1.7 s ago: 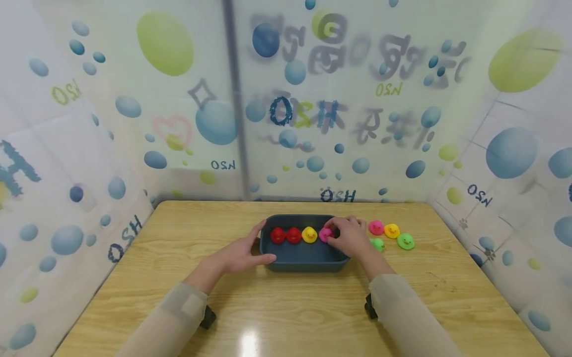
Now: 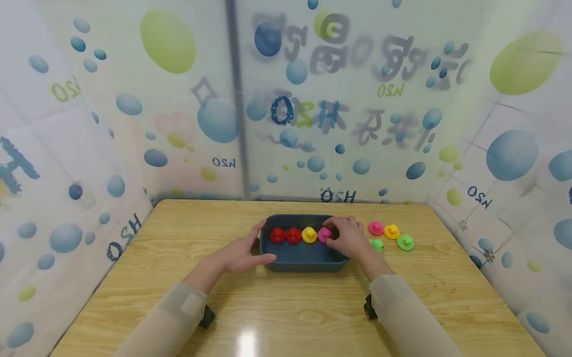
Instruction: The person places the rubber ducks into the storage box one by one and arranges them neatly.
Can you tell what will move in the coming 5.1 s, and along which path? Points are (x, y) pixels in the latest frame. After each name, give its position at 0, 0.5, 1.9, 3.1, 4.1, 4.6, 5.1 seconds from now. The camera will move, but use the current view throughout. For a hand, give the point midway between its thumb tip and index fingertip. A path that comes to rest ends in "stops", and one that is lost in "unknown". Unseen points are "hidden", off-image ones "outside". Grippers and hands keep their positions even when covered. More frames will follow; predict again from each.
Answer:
green rubber duck: (406, 242) (406, 242) (405, 241) (404, 244) (376, 235) (342, 237) (318, 242)
right hand: (319, 234) (326, 224) (401, 237) (401, 244) (371, 234) (339, 239) (314, 243)

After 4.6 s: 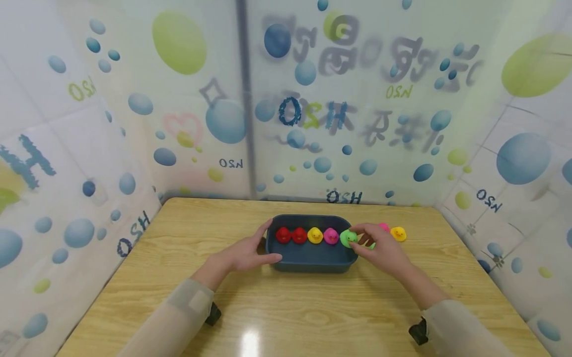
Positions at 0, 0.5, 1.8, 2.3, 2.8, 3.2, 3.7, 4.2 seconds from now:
green rubber duck: (349, 238) (324, 242) (290, 248) (286, 250) stops
right hand: (346, 240) (321, 243) (283, 247) (283, 249) (281, 248) (282, 247) (288, 242) (329, 235)

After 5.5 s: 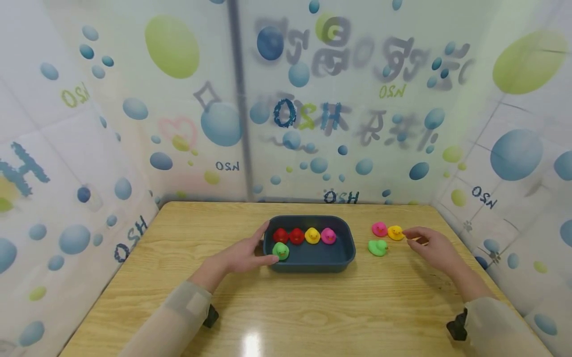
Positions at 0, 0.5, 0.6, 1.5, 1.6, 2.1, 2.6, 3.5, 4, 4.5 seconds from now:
yellow rubber duck: (396, 232) (396, 232) (396, 232) (396, 237) (396, 238) (397, 243) (400, 246) (360, 238) (337, 243) (323, 247)
right hand: (401, 239) (398, 235) (396, 234) (396, 238) (396, 240) (396, 244) (397, 245) (358, 239) (335, 245) (320, 247)

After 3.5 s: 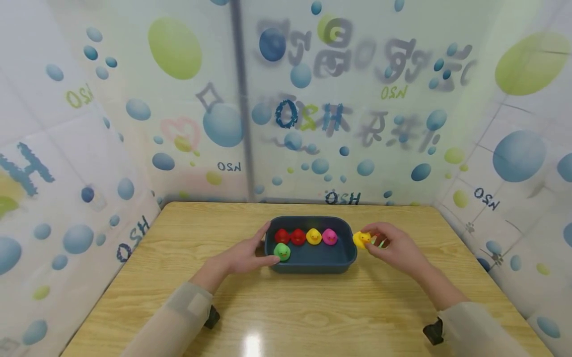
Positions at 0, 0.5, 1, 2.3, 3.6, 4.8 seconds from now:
yellow rubber duck: (362, 239) (339, 243) (324, 247) (302, 252) stops
right hand: (359, 240) (336, 246) (321, 248) (299, 251) (297, 250) (313, 236)

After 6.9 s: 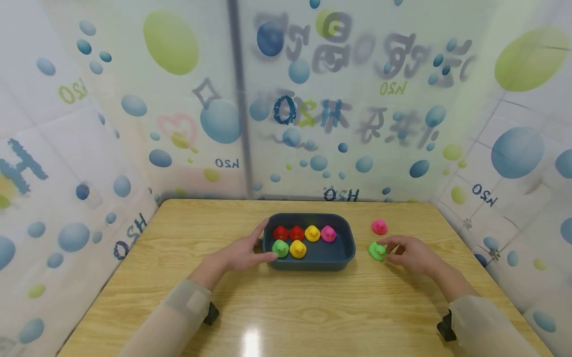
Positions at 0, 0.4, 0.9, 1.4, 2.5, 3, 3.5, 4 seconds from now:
green rubber duck: (377, 251) (377, 253) (377, 248) (364, 237) (319, 242) (317, 245) stops
right hand: (376, 254) (376, 256) (374, 248) (359, 237) (315, 241) (313, 245) stops

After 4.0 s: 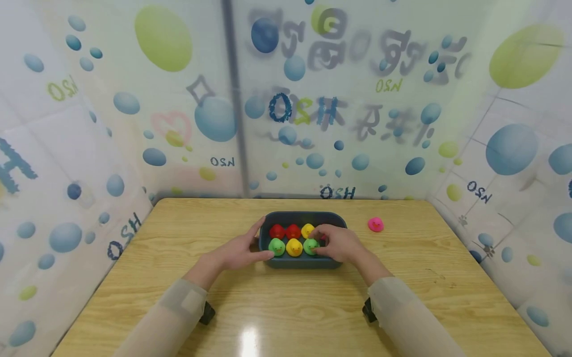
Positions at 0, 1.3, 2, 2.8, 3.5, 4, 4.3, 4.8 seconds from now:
pink rubber duck: (375, 224) (375, 224) (375, 224) (375, 224) (375, 225) (375, 227) (373, 230) (371, 236)
right hand: (307, 246) (308, 245) (311, 239) (354, 221) (372, 225) (374, 228) (371, 232) (368, 238)

